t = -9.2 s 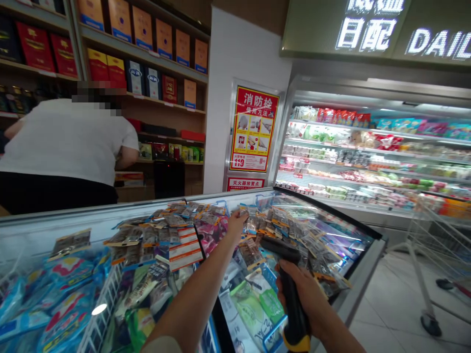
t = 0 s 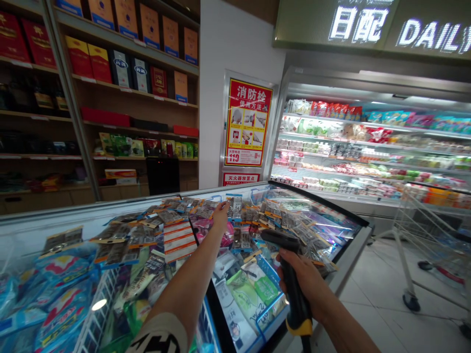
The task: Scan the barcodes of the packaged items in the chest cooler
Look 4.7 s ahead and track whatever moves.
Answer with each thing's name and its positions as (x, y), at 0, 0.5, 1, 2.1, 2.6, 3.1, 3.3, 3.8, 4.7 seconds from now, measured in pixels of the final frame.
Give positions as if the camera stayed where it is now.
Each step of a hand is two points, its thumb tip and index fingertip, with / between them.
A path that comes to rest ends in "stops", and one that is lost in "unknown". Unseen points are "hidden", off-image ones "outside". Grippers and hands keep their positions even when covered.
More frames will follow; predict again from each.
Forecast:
black and yellow barcode scanner: (291, 279) (287, 278) (304, 263) (295, 257) (296, 257) (289, 258) (286, 260) (280, 272) (275, 269)
small clear snack packet with orange trim: hidden hidden hidden hidden hidden (177, 220) (216, 204) (235, 207) (238, 208)
right hand: (279, 249)/(279, 262) (276, 248)/(275, 260) (295, 239)/(293, 249) (287, 233)/(287, 242) (288, 235)/(287, 244) (282, 234)/(281, 248) (280, 235)/(276, 246) (271, 244)/(271, 256) (269, 239)/(265, 251)

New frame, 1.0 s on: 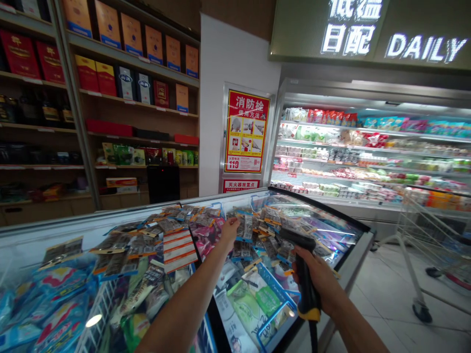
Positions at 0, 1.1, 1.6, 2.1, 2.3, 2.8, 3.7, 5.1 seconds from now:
black and yellow barcode scanner: (304, 272) (295, 265) (296, 265) (288, 266) (285, 269) (280, 281) (275, 277) (278, 282)
small clear snack packet with orange trim: hidden hidden hidden (177, 229) (215, 212) (235, 215) stops
left hand: (241, 219)/(239, 220) (179, 225)/(167, 217) (170, 229)/(168, 216) (188, 221)/(188, 218) (213, 220)/(211, 216) (231, 226)/(231, 223) (229, 225)/(232, 222) (225, 225)/(231, 219)
right hand: (294, 246)/(293, 257) (286, 241)/(287, 249) (287, 243)/(287, 252) (281, 242)/(280, 256) (278, 243)/(275, 254) (271, 252)/(270, 265) (268, 247)/(264, 259) (269, 251)/(266, 264)

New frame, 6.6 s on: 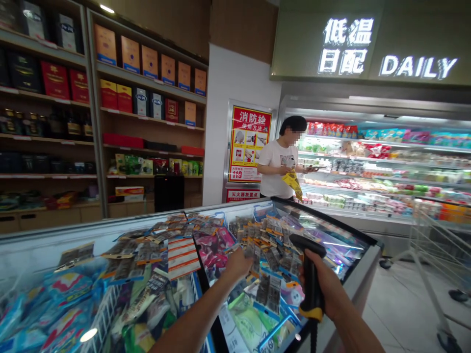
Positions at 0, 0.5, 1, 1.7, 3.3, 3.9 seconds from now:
black and yellow barcode scanner: (311, 275) (297, 269) (290, 264) (269, 270) (277, 276) (294, 270)
small clear snack packet with orange trim: hidden hidden (216, 237) (221, 217) hidden (234, 226)
left hand: (251, 259)/(249, 253) (220, 237)/(221, 234) (213, 234)/(209, 235) (224, 220)/(223, 219) unknown
right hand: (303, 250)/(301, 259) (291, 246)/(290, 256) (284, 244)/(283, 252) (262, 247)/(261, 258) (269, 248)/(266, 260) (286, 247)/(285, 257)

